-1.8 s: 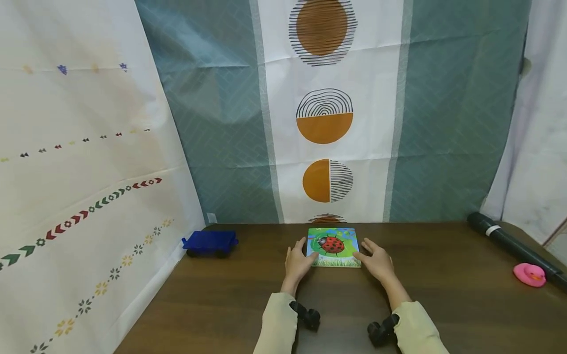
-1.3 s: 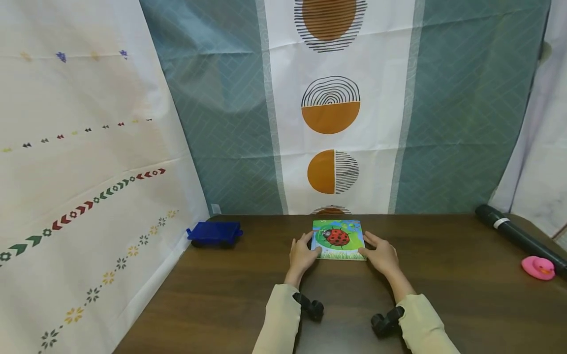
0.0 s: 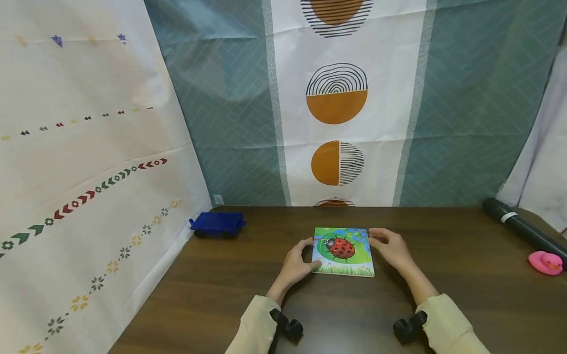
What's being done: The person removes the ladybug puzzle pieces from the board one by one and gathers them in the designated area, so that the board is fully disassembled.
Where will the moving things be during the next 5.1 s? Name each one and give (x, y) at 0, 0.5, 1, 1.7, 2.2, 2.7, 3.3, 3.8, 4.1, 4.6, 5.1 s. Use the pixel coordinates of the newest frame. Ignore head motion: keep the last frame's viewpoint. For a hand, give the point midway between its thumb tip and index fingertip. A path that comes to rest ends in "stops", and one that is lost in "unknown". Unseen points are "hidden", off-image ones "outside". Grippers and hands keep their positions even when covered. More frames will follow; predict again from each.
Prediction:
green corner puzzle piece: (325, 234) (325, 234) (325, 234) (324, 234) (323, 234) (323, 233) (324, 233) (323, 234) (325, 234) (324, 228) (381, 218)
right hand: (365, 237) (325, 233) (324, 234) (324, 231) (324, 230) (323, 230) (324, 229) (323, 236) (325, 236) (327, 226) (387, 213)

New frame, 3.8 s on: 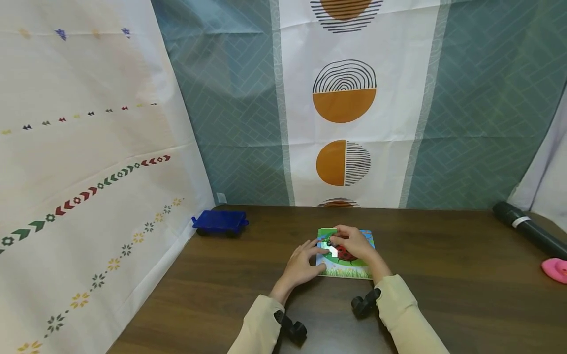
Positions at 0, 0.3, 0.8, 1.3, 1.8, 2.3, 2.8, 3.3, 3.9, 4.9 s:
green corner puzzle piece: (328, 235) (329, 236) (328, 229) (387, 220) (395, 225) stops
right hand: (328, 237) (329, 237) (332, 227) (394, 215) (401, 224) (401, 230) (371, 221) (335, 239) stops

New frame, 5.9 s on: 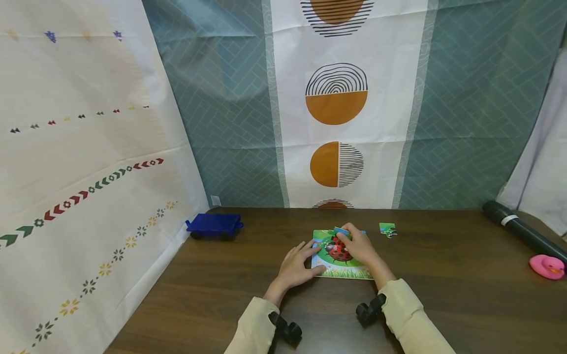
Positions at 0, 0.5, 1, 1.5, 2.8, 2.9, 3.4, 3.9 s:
blue, green and red edge puzzle piece: (340, 234) (350, 224) (376, 217) (410, 219) (405, 229) (408, 229) stops
right hand: (337, 235) (348, 223) (377, 214) (414, 214) (417, 227) (419, 225) (368, 223) (348, 246)

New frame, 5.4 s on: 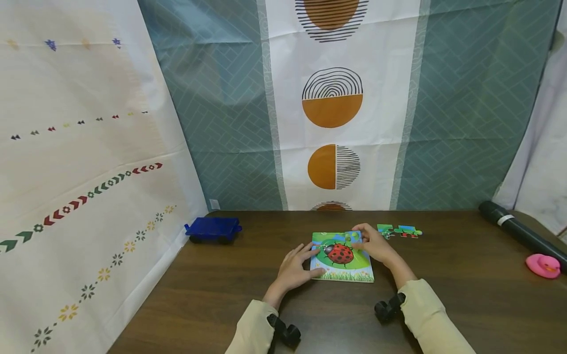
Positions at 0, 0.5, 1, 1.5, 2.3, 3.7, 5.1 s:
light blue and green corner puzzle piece: (353, 238) (366, 228) (408, 218) (437, 229) (430, 234) stops
right hand: (349, 237) (365, 221) (411, 214) (441, 224) (435, 229) (334, 238) (325, 255)

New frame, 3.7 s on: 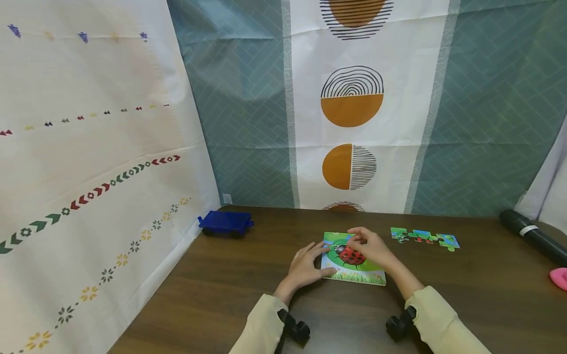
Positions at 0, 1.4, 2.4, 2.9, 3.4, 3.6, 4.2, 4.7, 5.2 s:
green puzzle piece with ladybug head: (337, 254) (338, 252) (338, 250) (341, 245) (375, 234) (393, 239) (406, 246) stops
right hand: (347, 238) (337, 255) (338, 251) (342, 244) (378, 233) (398, 239) (412, 246) (409, 249) (410, 251)

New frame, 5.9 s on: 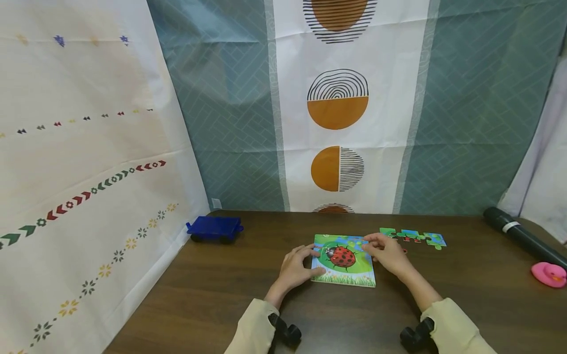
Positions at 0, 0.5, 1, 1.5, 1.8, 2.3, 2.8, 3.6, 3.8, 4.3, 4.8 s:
red black-spotted puzzle piece: (343, 257) (342, 254) (344, 255) (343, 254) (342, 252) (352, 245) (411, 242) (413, 249) stops
right hand: (361, 244) (343, 253) (339, 259) (339, 260) (339, 259) (354, 240) (416, 236) (418, 247) (418, 247) (418, 247) (411, 242)

